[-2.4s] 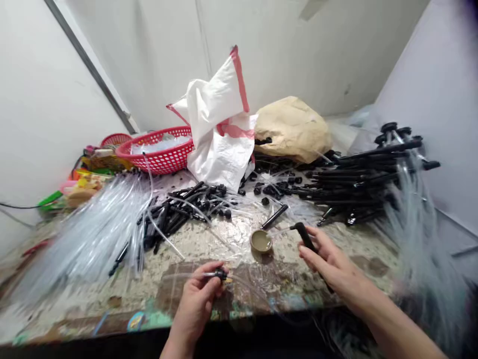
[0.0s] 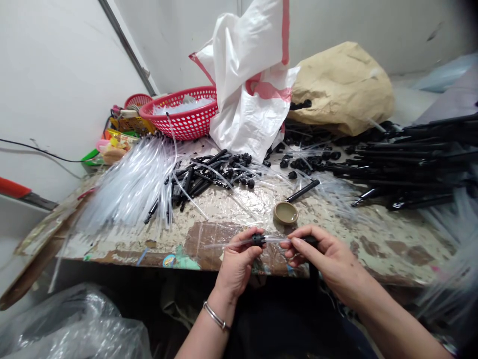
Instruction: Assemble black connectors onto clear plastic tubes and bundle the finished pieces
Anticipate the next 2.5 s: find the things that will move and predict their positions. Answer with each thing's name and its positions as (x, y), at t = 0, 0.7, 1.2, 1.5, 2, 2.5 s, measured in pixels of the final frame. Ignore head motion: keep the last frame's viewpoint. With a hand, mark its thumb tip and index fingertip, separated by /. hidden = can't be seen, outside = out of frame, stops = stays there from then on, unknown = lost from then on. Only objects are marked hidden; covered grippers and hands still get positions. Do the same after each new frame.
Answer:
left hand: (263, 249)/(254, 231) (266, 254)/(258, 234) (256, 238)/(254, 228) (264, 244)/(262, 229) (266, 242)/(264, 230) (260, 237)/(261, 230)
right hand: (291, 239)/(289, 241) (289, 243)/(286, 242) (278, 241)/(280, 243) (282, 241)/(280, 242) (283, 243)/(280, 243) (286, 245)/(283, 244)

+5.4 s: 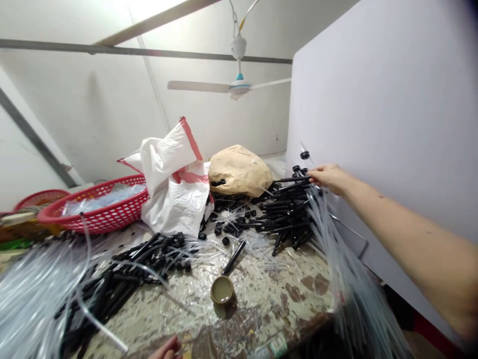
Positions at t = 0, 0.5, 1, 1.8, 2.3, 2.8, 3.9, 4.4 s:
long clear plastic tube: hidden hidden hidden (127, 307) (201, 256) (270, 209) (249, 284) (249, 351)
round black connector: hidden hidden hidden hidden hidden hidden (199, 284) outside

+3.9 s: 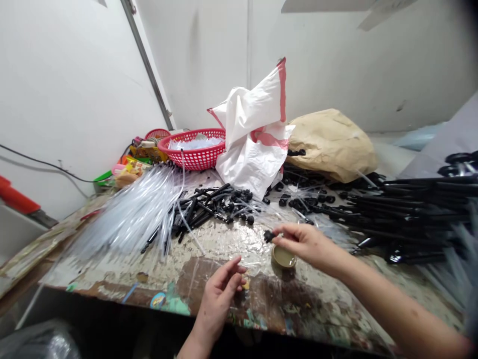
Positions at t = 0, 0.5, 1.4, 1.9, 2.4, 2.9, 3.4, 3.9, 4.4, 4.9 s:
long clear plastic tube: (329, 261) (325, 317) (330, 282) (291, 291) (284, 288) (280, 292) (276, 290) (276, 291) (273, 299) (271, 307)
round black connector: (269, 235) (237, 280) (240, 283) (240, 281) (239, 282) (227, 273) (227, 271) (230, 274) (233, 277) (235, 280)
left hand: (238, 275)/(240, 259) (241, 288)/(239, 268) (244, 292)/(244, 271) (243, 292)/(241, 267) (242, 295)/(241, 271) (224, 273)/(230, 260) (223, 273)/(229, 261) (227, 276)/(232, 263) (231, 278)/(236, 266) (231, 278)/(240, 269)
right hand: (274, 240)/(272, 241) (273, 261)/(264, 250) (300, 257)/(296, 255) (269, 282)/(263, 283) (263, 282)/(257, 283) (263, 285)/(256, 285) (255, 280)/(250, 280) (255, 280)/(251, 280) (251, 285)/(250, 293) (248, 288)/(247, 299)

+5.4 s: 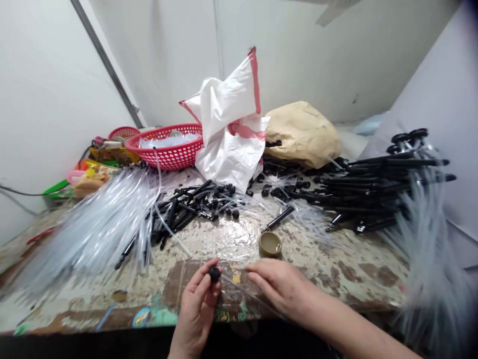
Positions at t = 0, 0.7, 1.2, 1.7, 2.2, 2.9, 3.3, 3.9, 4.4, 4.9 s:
long clear plastic tube: (254, 297) (230, 296) (232, 300) (235, 314) (252, 328) (248, 323) (243, 326) (240, 335) (241, 341) (239, 325)
round black connector: (214, 273) (213, 274) (216, 274) (217, 277) (221, 278) (225, 281) (223, 281) (231, 288) (232, 289) (227, 288)
short clear plastic tube: hidden (272, 179) (280, 177) (298, 168) (273, 233) (277, 234) (276, 235) (243, 278) (237, 279) (230, 280)
left hand: (212, 274)/(213, 261) (205, 272)/(215, 258) (213, 276)/(218, 264) (214, 279)/(219, 265) (221, 283)/(221, 263) (226, 289)/(223, 265) (227, 286)/(224, 266) (236, 300)/(231, 276) (236, 301)/(231, 277) (229, 296)/(229, 277)
right hand: (252, 274)/(248, 282) (266, 181)/(268, 179) (277, 167)/(276, 170) (293, 153)/(291, 154) (275, 233)/(275, 239) (284, 231)/(284, 242) (281, 233)/(282, 239) (244, 276)/(242, 280) (239, 278)/(242, 284) (229, 284)/(235, 288)

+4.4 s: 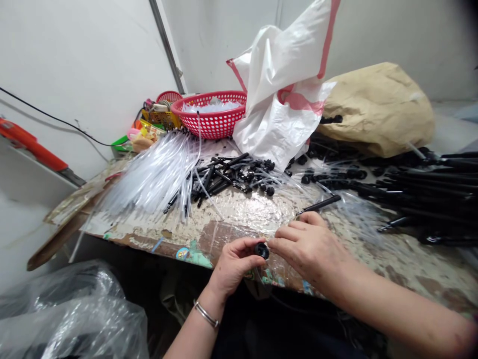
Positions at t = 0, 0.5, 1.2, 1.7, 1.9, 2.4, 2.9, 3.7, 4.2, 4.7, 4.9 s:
long clear plastic tube: (267, 294) (267, 282) (267, 269) (295, 262) (299, 270) (290, 264) (284, 263) (272, 257) (265, 255) (282, 263) (293, 268)
round black connector: (262, 251) (258, 249) (243, 234) (254, 247) (253, 247) (251, 245) (251, 245) (249, 247) (248, 248) (250, 244) (252, 244)
short clear plastic tube: (270, 244) (262, 244) (236, 222) (228, 235) (226, 238) (224, 237) (223, 233) (220, 238) stops
black plastic stake with short clear tube: hidden hidden hidden hidden hidden hidden hidden (240, 164) (240, 154) (295, 196) (344, 229)
left hand: (266, 262)/(263, 242) (259, 256)/(259, 242) (237, 230)/(243, 227) (250, 248)/(254, 237) (253, 247)/(254, 240) (250, 244)/(253, 238) (248, 243)/(252, 238) (250, 252)/(253, 242) (248, 254)/(253, 244) (250, 248)/(253, 239) (251, 244)/(253, 236)
right hand: (274, 244)/(275, 250) (261, 247)/(266, 252) (270, 277)/(259, 258) (294, 263)/(284, 264) (300, 241)/(291, 242) (268, 181)/(266, 175) (292, 179)/(288, 180) (231, 160)/(235, 161) (233, 154)/(236, 149) (282, 188)/(278, 180) (328, 215)/(321, 207)

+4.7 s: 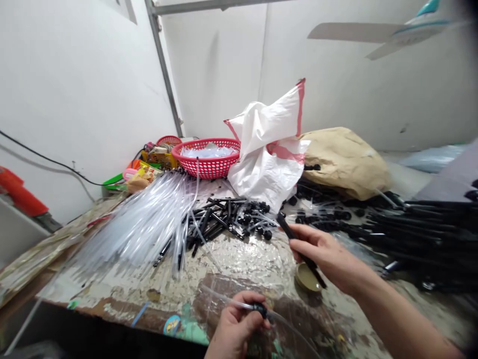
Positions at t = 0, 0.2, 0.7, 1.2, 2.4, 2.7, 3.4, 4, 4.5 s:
long clear plastic tube: (300, 337) (313, 344) (336, 357) (343, 338) (354, 355) (352, 352) (353, 352) (353, 353) (343, 350)
round black connector: (260, 310) (262, 309) (271, 305) (287, 295) (291, 309) (292, 311) (293, 311) (292, 312) (295, 316)
short clear plastic tube: (227, 299) (230, 301) (236, 302) (250, 295) (254, 301) (254, 302) (255, 302) (254, 303) (256, 306)
black plastic stake with short clear tube: (301, 249) (356, 289) (395, 317) (370, 290) (369, 296) (362, 291) (347, 282) (355, 286) (358, 291)
left hand: (261, 316)/(262, 302) (262, 310)/(261, 297) (277, 307)/(270, 295) (293, 302)/(284, 285) (294, 318)/(288, 297) (296, 319)/(291, 299) (298, 320)/(292, 299) (296, 321)/(290, 299) (301, 329)/(294, 306)
right hand: (288, 241)/(281, 229) (337, 272)/(327, 260) (375, 285)/(354, 266) (353, 283)/(345, 277) (352, 288)/(345, 284) (346, 282)/(340, 279) (334, 276)/(326, 272) (341, 280)/(334, 277) (342, 287)/(336, 280)

